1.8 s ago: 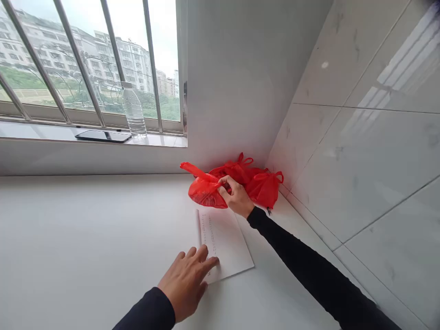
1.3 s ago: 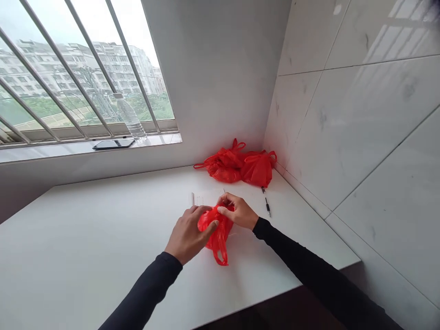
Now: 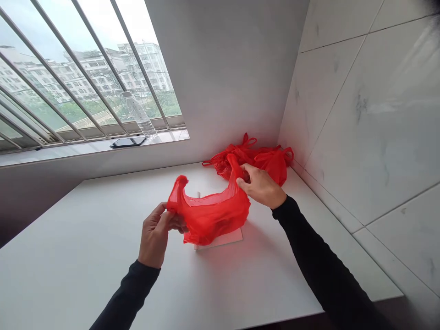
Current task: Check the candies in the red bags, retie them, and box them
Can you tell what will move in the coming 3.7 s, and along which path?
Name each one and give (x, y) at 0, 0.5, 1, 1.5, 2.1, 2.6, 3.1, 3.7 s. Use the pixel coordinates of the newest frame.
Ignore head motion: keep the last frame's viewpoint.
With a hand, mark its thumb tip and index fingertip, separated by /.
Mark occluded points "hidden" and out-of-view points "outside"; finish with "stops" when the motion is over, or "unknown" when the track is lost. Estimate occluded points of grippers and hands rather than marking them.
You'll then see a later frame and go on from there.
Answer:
red plastic bag of candies: (213, 215) (210, 224) (206, 226) (216, 224) (213, 227) (213, 226) (212, 226) (209, 226)
left hand: (179, 209)/(181, 211) (186, 211)/(179, 201) (187, 208)/(185, 214) (189, 209)/(194, 212) (193, 209)/(195, 222) (191, 210)/(192, 228) (193, 212)/(195, 224) (189, 210)/(189, 222)
right hand: (237, 181)/(234, 174) (221, 215)/(215, 212) (215, 207)/(200, 208) (228, 223)/(222, 220) (230, 220)/(229, 218) (232, 219)/(228, 221) (227, 218)/(220, 218) (219, 227)/(207, 227)

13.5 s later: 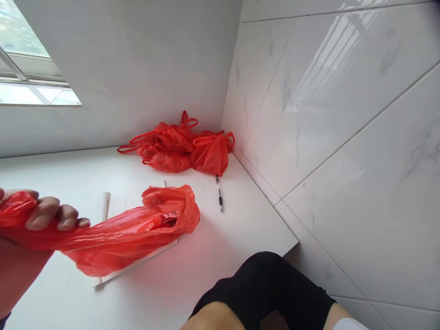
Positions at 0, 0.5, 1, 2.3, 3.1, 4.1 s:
red plastic bag of candies: (130, 234) (121, 231) (88, 257) (113, 259) (132, 198) (88, 239)

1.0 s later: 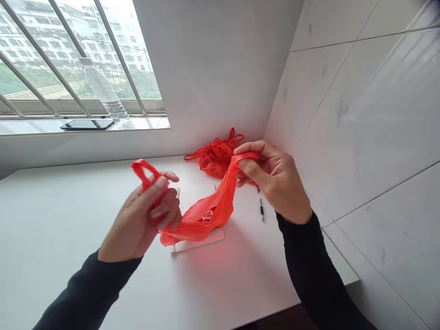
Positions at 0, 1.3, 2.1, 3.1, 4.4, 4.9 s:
red plastic bag of candies: (201, 215) (197, 226) (202, 189) (181, 210) hidden hidden
left hand: (167, 184)/(175, 183) (181, 210)/(198, 201) (151, 176)/(165, 183) (159, 202)/(154, 203) unknown
right hand: (239, 162)/(233, 157) (194, 195)/(188, 201) (227, 164)/(230, 174) (212, 176)/(209, 186) unknown

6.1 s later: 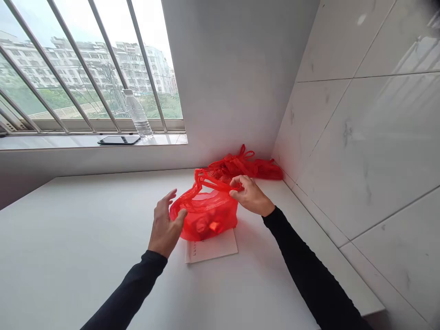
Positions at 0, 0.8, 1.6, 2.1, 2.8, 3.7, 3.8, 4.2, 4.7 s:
red plastic bag of candies: (206, 213) (201, 219) (213, 229) (213, 225) (212, 225) stops
left hand: (186, 206)/(180, 193) (182, 204)/(178, 206) (196, 224)/(200, 222) unknown
right hand: (229, 194)/(230, 188) (217, 206)/(211, 199) (224, 228)/(220, 226) (228, 217)/(226, 217) (225, 223)/(215, 222) (223, 228)/(208, 225) (218, 233)/(204, 230) (225, 227)/(216, 230) (230, 217)/(226, 220)

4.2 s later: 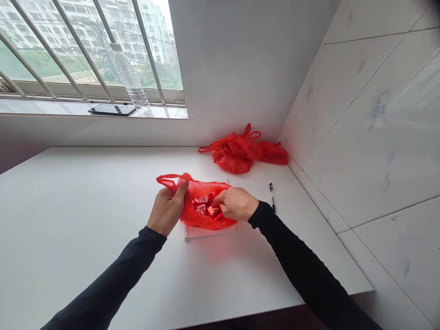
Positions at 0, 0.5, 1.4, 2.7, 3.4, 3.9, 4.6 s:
red plastic bag of candies: (207, 205) (207, 207) (220, 214) (224, 225) (216, 219) (216, 221) (217, 223)
left hand: (190, 183)/(178, 203) (192, 182)/(181, 203) (173, 175)/(184, 177) (213, 191)/(202, 217) (202, 183)/(202, 193) (200, 196)/(201, 185) (199, 195)/(208, 180)
right hand: (222, 207)/(212, 210) (227, 198)/(223, 200) (236, 162)/(236, 158) (210, 186)/(202, 183) (207, 185)/(202, 172) (207, 197)/(202, 185) (207, 192)/(205, 196)

